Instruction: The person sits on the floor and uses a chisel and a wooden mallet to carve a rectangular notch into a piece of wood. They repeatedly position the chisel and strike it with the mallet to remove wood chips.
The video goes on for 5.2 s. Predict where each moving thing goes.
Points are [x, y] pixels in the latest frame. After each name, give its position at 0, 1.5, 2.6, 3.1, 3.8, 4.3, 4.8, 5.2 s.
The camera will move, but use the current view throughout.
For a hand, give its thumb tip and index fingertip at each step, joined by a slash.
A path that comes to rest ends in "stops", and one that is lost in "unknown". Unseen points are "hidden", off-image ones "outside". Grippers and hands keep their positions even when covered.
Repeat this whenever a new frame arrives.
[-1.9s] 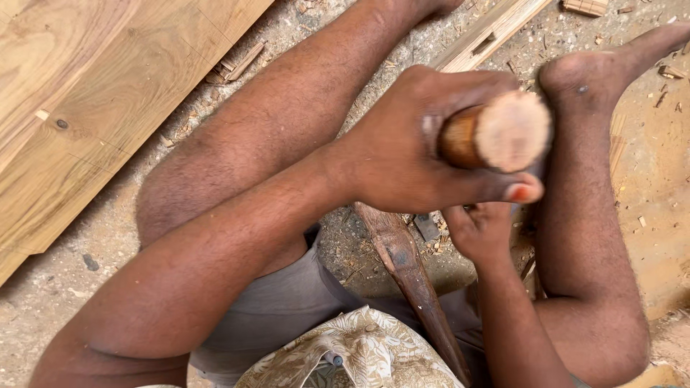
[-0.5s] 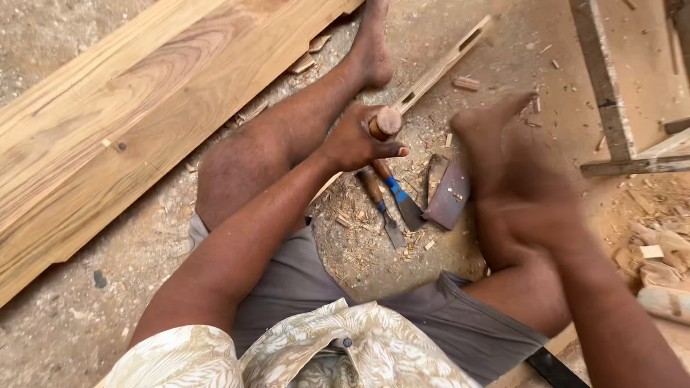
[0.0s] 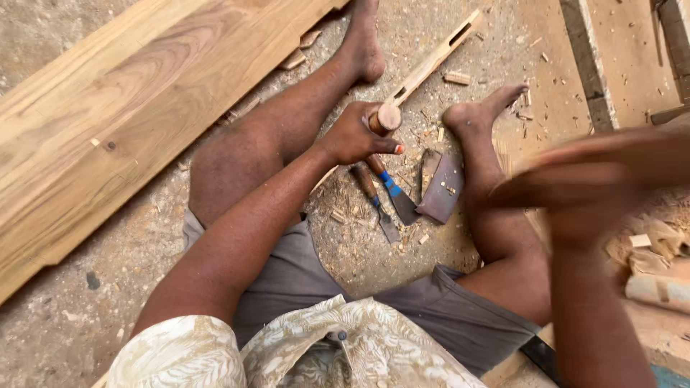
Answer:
chisel with thick round wooden handle: [381, 121] [386, 140] [416, 111] [386, 128] [329, 201] [397, 131] [399, 113] [376, 85]
wooden mallet: [604, 167] hidden [561, 284] [490, 156] [457, 177] stops
left hand: [396, 153]/[391, 136] [394, 167]/[395, 152] [413, 142]/[419, 119] [393, 153]/[400, 134] [354, 203]/[349, 185] [416, 148]/[415, 137] [422, 127]/[421, 101] [411, 108]/[394, 94]
right hand: [460, 177]/[487, 133] [455, 111]/[514, 98] [471, 99]/[526, 73] [478, 222]/[492, 199] [457, 241]/[463, 221] [446, 247]/[454, 228] [445, 243]/[453, 225] [444, 242]/[454, 225]

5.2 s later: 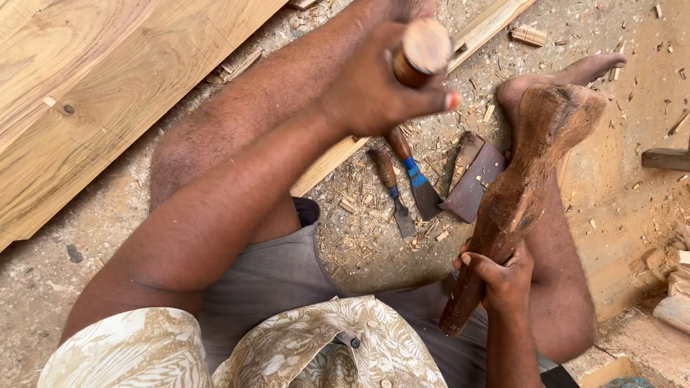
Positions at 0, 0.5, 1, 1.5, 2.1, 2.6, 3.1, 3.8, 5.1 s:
chisel with thick round wooden handle: [413, 63] [418, 107] [411, 98] [418, 99] [412, 111] [443, 82] [318, 215] [458, 137] [421, 131]
wooden mallet: [509, 205] [618, 199] [506, 105] hidden hidden [498, 237] [435, 232] [422, 238] [517, 166]
left hand: [459, 104]/[437, 77] [443, 150]/[436, 130] [424, 141]/[430, 98] [426, 151]/[426, 102] [420, 148]/[417, 127] [480, 100]/[436, 112] [356, 225]/[332, 236] [486, 183]/[477, 157] [434, 176]/[440, 147]
right hand: [469, 254]/[483, 233] [535, 211]/[562, 183] [519, 202]/[576, 141] [496, 145]/[562, 93] [511, 192]/[567, 136] [467, 283]/[482, 254] [421, 280]/[427, 255] [413, 290]/[414, 266] [499, 254]/[558, 218]

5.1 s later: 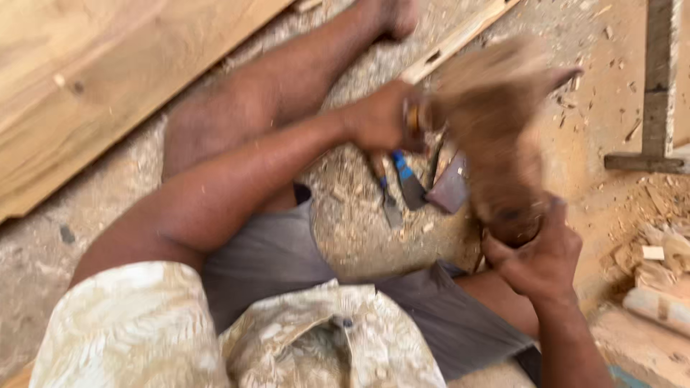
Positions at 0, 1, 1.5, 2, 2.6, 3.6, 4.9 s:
chisel with thick round wooden handle: [416, 115] [432, 145] [400, 118] [451, 125] [398, 137] [479, 57] [449, 64]
wooden mallet: [498, 151] [471, 224] [477, 215] [534, 184] [526, 166] [518, 212] [461, 221]
left hand: [427, 154]/[432, 130] [445, 181]/[447, 158] [421, 164]/[414, 138] [433, 159]/[456, 143] [419, 160]/[422, 137] [476, 78]/[478, 59] [489, 103]/[480, 57]
right hand: [484, 229]/[534, 195] [448, 272]/[456, 252] [449, 265]/[458, 248] [479, 245]/[501, 220] [492, 232]/[521, 198] [478, 257]/[488, 234] [437, 267]/[440, 248]

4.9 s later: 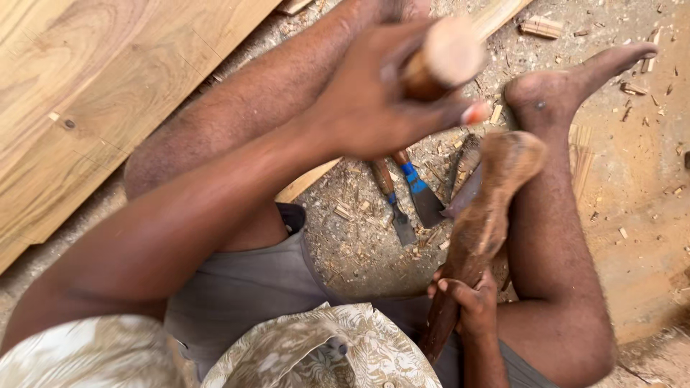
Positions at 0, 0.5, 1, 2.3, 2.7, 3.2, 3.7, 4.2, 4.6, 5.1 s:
chisel with thick round wooden handle: [429, 70] [422, 118] [418, 118] [400, 144] [401, 150] [402, 121] [393, 89] [396, 103] [368, 144] [392, 92]
wooden mallet: [477, 232] [437, 240] [436, 240] [610, 261] [499, 154] outside outside outside [498, 141] [390, 261]
left hand: [481, 118]/[470, 57] [468, 160]/[450, 130] [467, 161]/[450, 134] [432, 184]/[428, 156] [425, 180]/[430, 155] [416, 164]/[419, 130] [425, 141]/[428, 108] [420, 133]/[412, 114] [404, 169]/[395, 148] [448, 142]/[422, 112]
right hand: [447, 284]/[453, 261] [419, 288]/[425, 264] [419, 288]/[425, 261] [516, 281]/[566, 240] [502, 251]/[571, 196] [495, 247]/[559, 189] [520, 250]/[614, 192] [538, 214]/[632, 171] [498, 236]/[545, 185] [397, 318]/[397, 277]

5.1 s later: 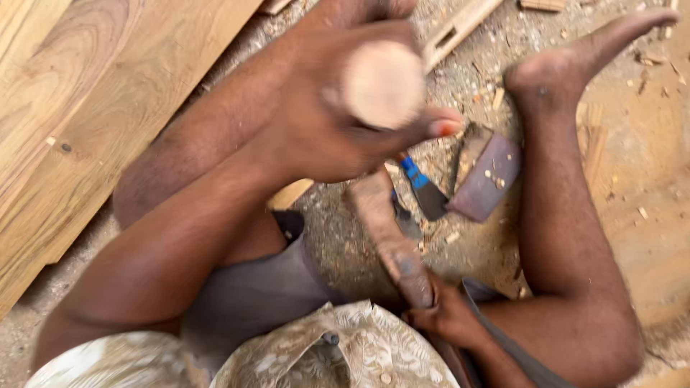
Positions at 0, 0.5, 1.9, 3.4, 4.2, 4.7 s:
chisel with thick round wooden handle: [377, 91] [360, 98] [362, 101] [343, 78] [368, 111] [376, 109]
wooden mallet: [401, 259] [392, 283] [392, 266] [687, 153] [515, 100] [648, 159]
left hand: [440, 140]/[411, 111] [422, 125]/[395, 107] [412, 144]/[393, 121] [397, 120]/[373, 102] [404, 138]/[385, 135] [410, 139]/[389, 129]
right hand: [410, 317]/[409, 275] [394, 319]/[395, 274] [407, 317]/[406, 265] [537, 151]/[600, 3] [519, 194]/[567, 93] [552, 197]/[605, 148]

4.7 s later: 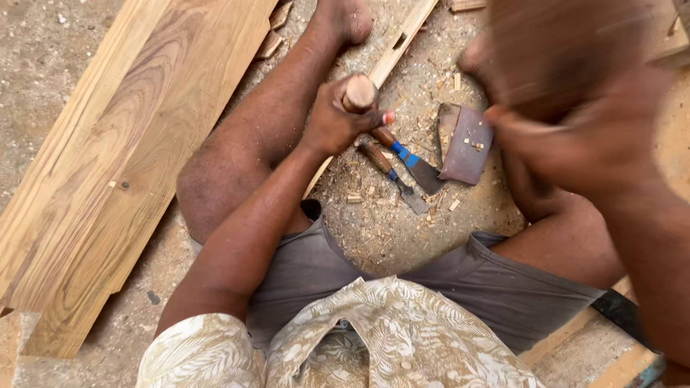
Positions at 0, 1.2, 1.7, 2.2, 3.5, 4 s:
chisel with thick round wooden handle: [355, 97] [307, 115] [408, 40] hidden [416, 85] hidden
wooden mallet: [561, 59] [426, 248] [429, 244] [426, 248] [428, 243] [394, 238]
left hand: [389, 115]/[370, 112] [363, 141]/[343, 130] [420, 75]/[419, 38] outside [419, 107]/[424, 68] [402, 88]/[403, 60]
right hand: [504, 115]/[527, 61] [428, 284]/[432, 243] [430, 283]/[435, 240] [425, 285]/[434, 246] [421, 280]/[429, 242] [406, 255]/[417, 213]

